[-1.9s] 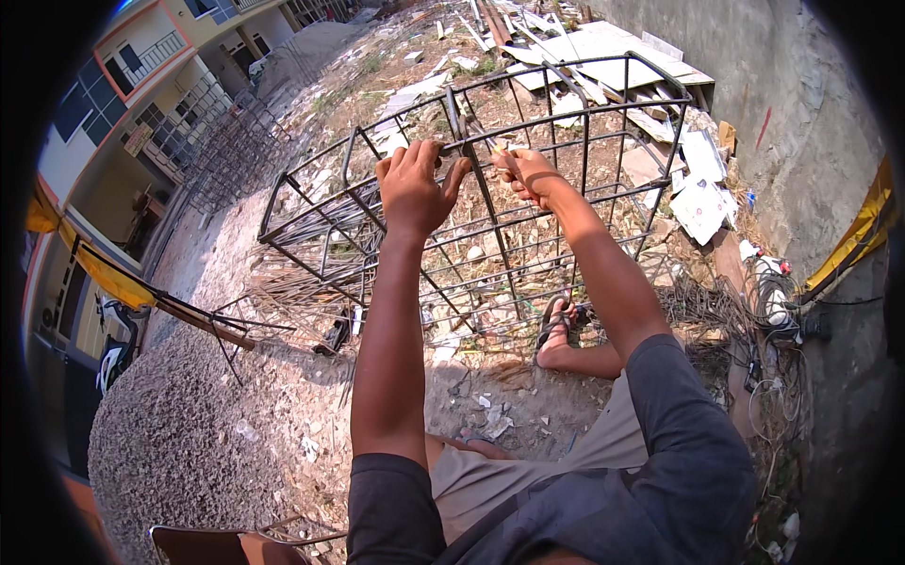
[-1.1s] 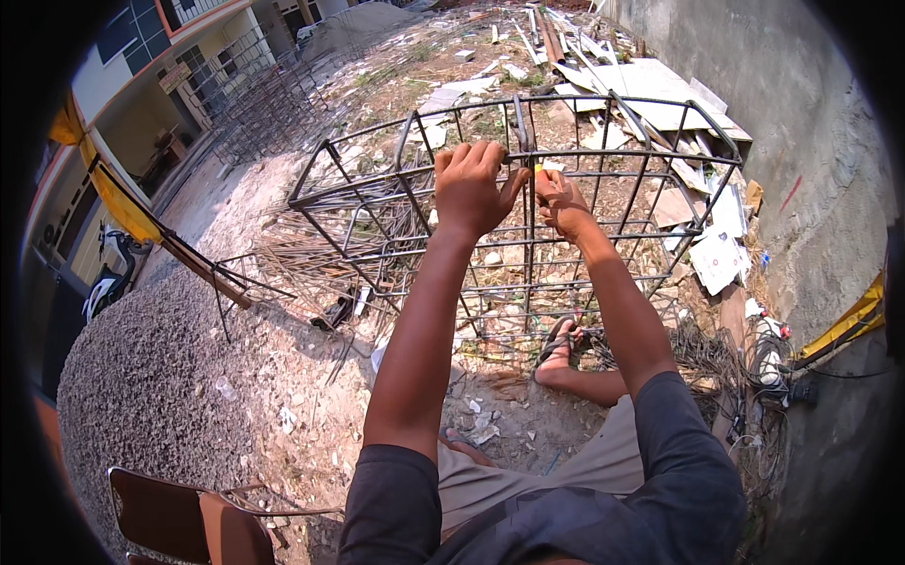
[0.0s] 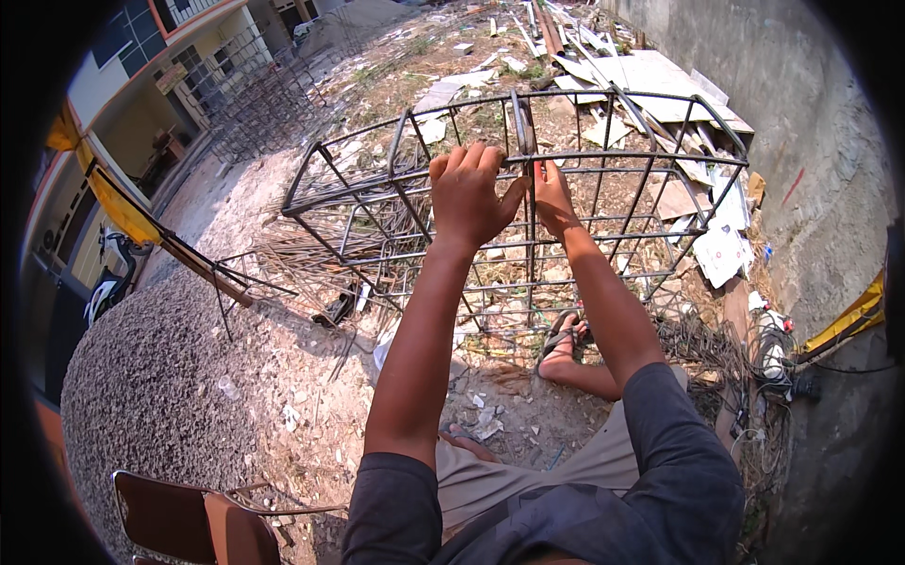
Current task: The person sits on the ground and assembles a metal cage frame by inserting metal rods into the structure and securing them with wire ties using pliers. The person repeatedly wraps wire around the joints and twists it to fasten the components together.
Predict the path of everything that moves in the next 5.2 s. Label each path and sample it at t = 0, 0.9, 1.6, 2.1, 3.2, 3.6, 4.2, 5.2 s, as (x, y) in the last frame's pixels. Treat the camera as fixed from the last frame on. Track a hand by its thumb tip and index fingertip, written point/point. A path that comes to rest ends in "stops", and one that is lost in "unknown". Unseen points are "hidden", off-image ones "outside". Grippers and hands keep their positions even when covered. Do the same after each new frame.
pliers with red and yellow handles: (540, 168) (539, 179) hidden hidden (551, 192) (534, 210) (578, 268) (543, 396)
left hand: (527, 180)/(497, 165) (527, 184)/(498, 175) (522, 181)/(494, 175) (521, 182)/(492, 173) (493, 182)/(480, 170) (490, 183)/(480, 171) (485, 183)/(483, 162) (515, 164)/(484, 148)
right hand: (525, 164)/(523, 166) (519, 181)/(523, 182) (513, 183)/(519, 174) (509, 185)/(515, 178) (539, 192)/(535, 199) (531, 199)/(533, 203) (560, 285)/(563, 278) (542, 395)/(548, 388)

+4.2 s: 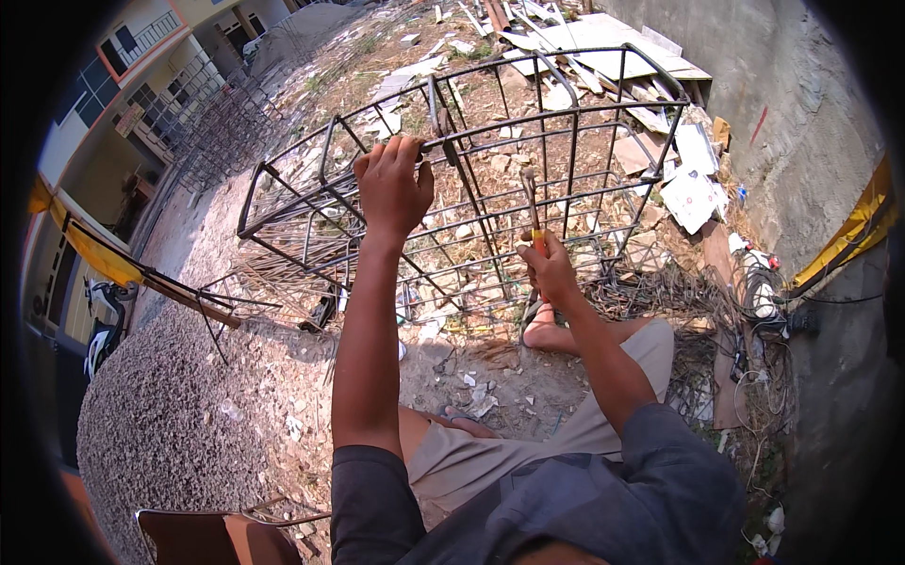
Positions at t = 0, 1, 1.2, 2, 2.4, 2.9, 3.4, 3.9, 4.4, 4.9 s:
pliers with red and yellow handles: (537, 230) (532, 365) (520, 367) (514, 387) stops
rebar cage frame: (471, 191) (478, 185) (474, 186) (466, 194) (452, 204) (446, 192) (439, 178) (439, 171) (443, 172) (438, 179)
long rusty rod with bent end: hidden hidden hidden hidden hidden hidden (311, 332) (306, 316) (300, 311) (275, 318)
short thin tie wire: hidden hidden hidden (519, 95) (491, 75) (506, 26) (506, 8) (508, 2) (510, 3) hidden
left hand: (425, 161)/(418, 142) (448, 137)/(419, 128) (444, 131)/(422, 133) (433, 131)/(447, 103) (425, 150)/(426, 119) (391, 336)/(383, 339) (366, 345)/(357, 350) (361, 343)/(357, 348) (351, 336)/(357, 338) (278, 332)/(287, 332)
right hand: (520, 249)/(523, 242) (529, 364)/(534, 356) (527, 378)/(529, 374) (530, 121)/(523, 106) (494, 90)/(497, 83) (512, 44)/(515, 40) (513, 28)/(518, 29) (511, 23)/(517, 23) (515, 28)/(520, 29) (484, 44)/(491, 47)

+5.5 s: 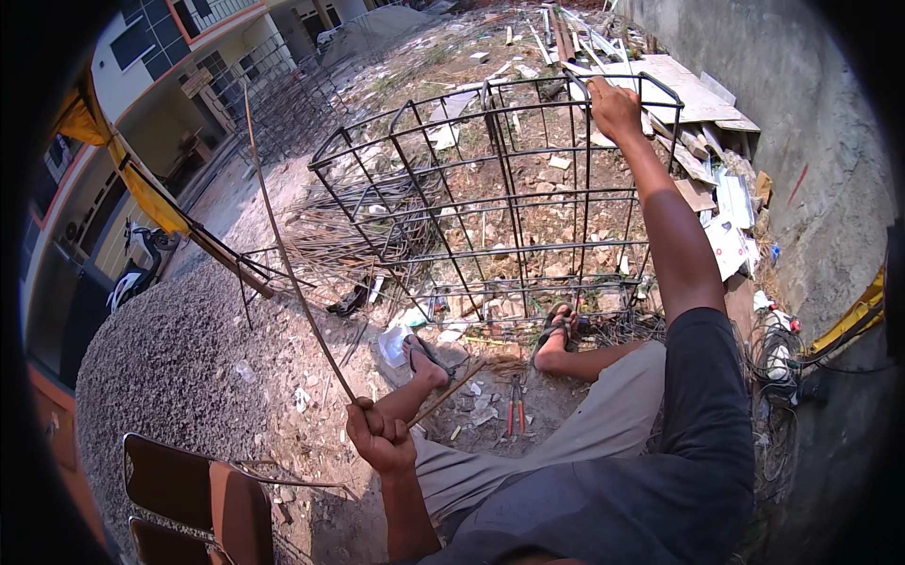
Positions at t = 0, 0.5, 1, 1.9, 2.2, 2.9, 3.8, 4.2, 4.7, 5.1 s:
long rusty rod with bent end: (293, 275) (304, 225) (399, 248) (425, 295) (424, 296) (471, 238) (520, 165) stops
left hand: (344, 410)/(365, 402) (293, 445)/(302, 460) (263, 455)/(266, 465) (305, 452)/(306, 462) (287, 471)/(291, 479) (379, 345)/(401, 346) (520, 196)/(527, 201) stops
right hand: (589, 86)/(589, 86) (581, 77)/(578, 78) (583, 80)/(578, 75) (588, 81)/(585, 76) (587, 82)/(586, 78) (585, 85)/(581, 79) (594, 104)/(586, 99) (624, 148)/(617, 137) (598, 244)/(600, 238) (583, 251)/(591, 251)

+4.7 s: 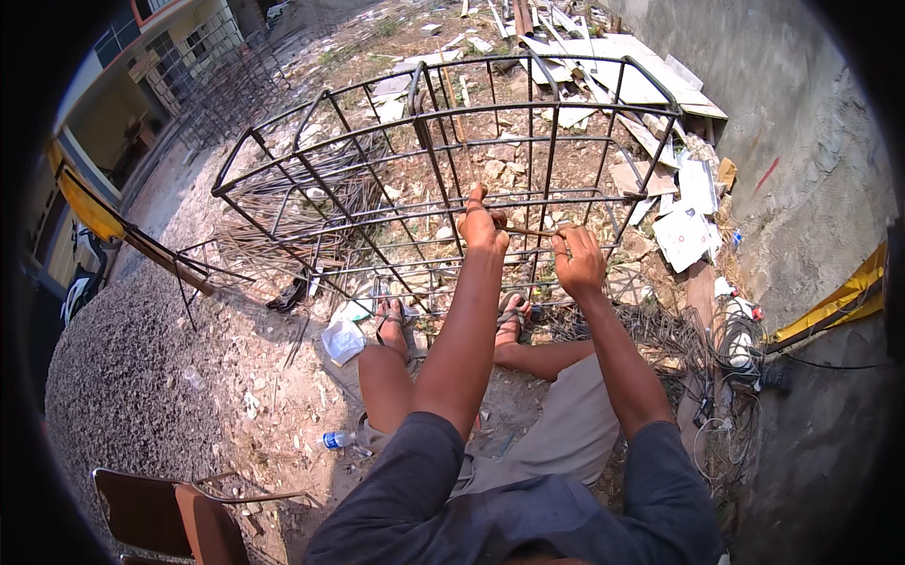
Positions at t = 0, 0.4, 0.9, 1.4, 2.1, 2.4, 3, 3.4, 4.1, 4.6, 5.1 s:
long rusty rod with bent end: (465, 148) (469, 145) (464, 143) (462, 140) (469, 145) (474, 150) (470, 182) (456, 176) (456, 176) (450, 176) (463, 182)
left hand: (472, 183)/(478, 188) (471, 189)/(479, 193) (465, 192)/(481, 204) (472, 199)/(472, 226) (467, 199)/(474, 228) (471, 205)/(484, 229) (480, 214)/(487, 249) (459, 228)/(448, 244) (458, 216)/(428, 219) (460, 220)/(436, 217) (465, 224)/(438, 221)
right hand: (558, 239)/(560, 232) (540, 244)/(548, 244) (551, 238)/(561, 232) (549, 227)/(559, 216) (517, 264)/(527, 261) (518, 262)/(525, 259) (556, 193)/(559, 181) (552, 188)/(552, 183) (550, 190)/(549, 189) (546, 189)/(543, 185) (553, 191)/(550, 186)

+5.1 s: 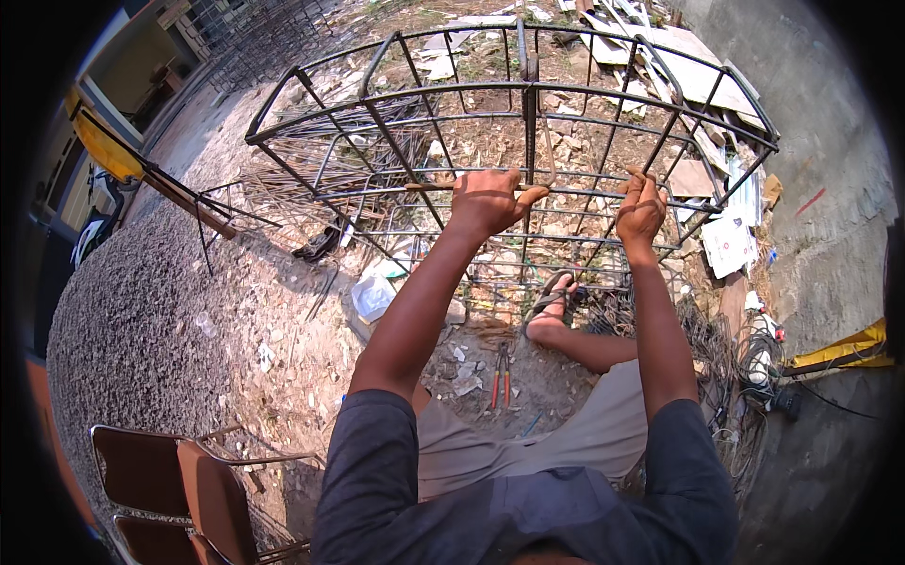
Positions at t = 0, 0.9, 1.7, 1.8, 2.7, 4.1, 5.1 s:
rebar cage frame: (520, 164) (525, 149) (518, 144) (520, 145) (536, 155) stops
long rusty rod with bent end: (546, 148) (540, 131) (535, 129) (538, 130) (564, 147) (554, 141) (557, 141)
short thin tie wire: hidden (626, 156) (571, 221) (542, 245) (565, 205) (528, 189) (561, 178)
left hand: (545, 194)/(510, 185) (542, 172)/(515, 174) (540, 165)/(507, 171) (542, 170)/(509, 175) (563, 185)/(529, 184) (529, 181)/(512, 155) (536, 186)/(521, 174)
right hand: (635, 176)/(631, 170) (627, 160)/(624, 155) (572, 226)/(563, 230) (548, 246)/(539, 251) (574, 219)/(571, 207) (531, 196)/(531, 189) (577, 175)/(574, 171)

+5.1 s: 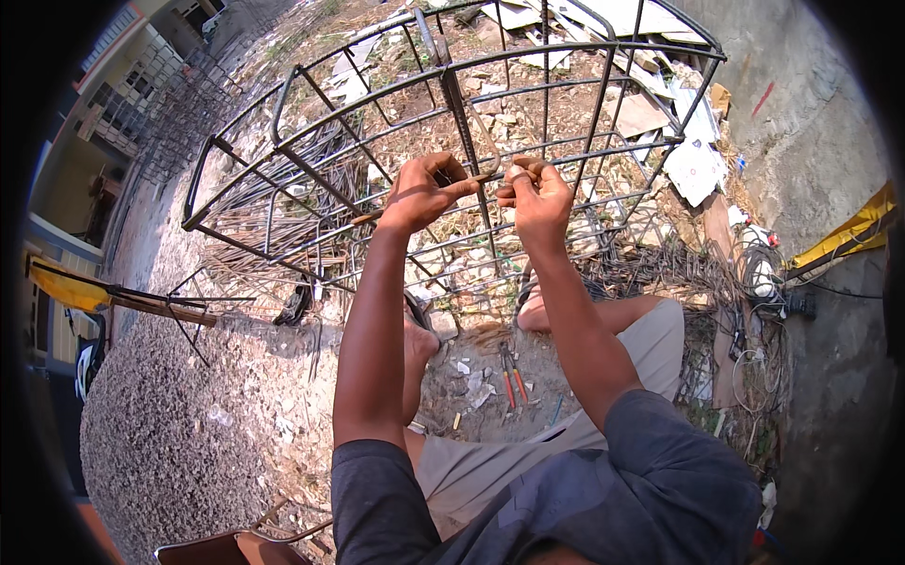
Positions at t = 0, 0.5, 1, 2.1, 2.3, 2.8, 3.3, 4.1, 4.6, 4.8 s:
long rusty rod with bent end: (485, 134) (489, 135) (482, 133) (474, 126) (476, 132) (475, 136) (472, 136) (462, 130) stops
short thin tie wire: (501, 174) (502, 173) (488, 168) (487, 158) (488, 166) (492, 165) (482, 171) (469, 167) stops
left hand: (478, 190)/(459, 182) (478, 188)/(452, 182) (475, 186)/(442, 171) (465, 179)/(454, 172) (468, 188)/(459, 180) (460, 190)/(450, 184) (459, 189)/(455, 183) (464, 184)/(452, 177) stops
right hand: (517, 166)/(512, 161) (516, 184)/(511, 176) (513, 173)/(500, 164) (509, 148)/(505, 140) (514, 148)/(508, 138) (512, 148)/(510, 138) (492, 164)/(509, 151) (473, 172)/(501, 156) stops

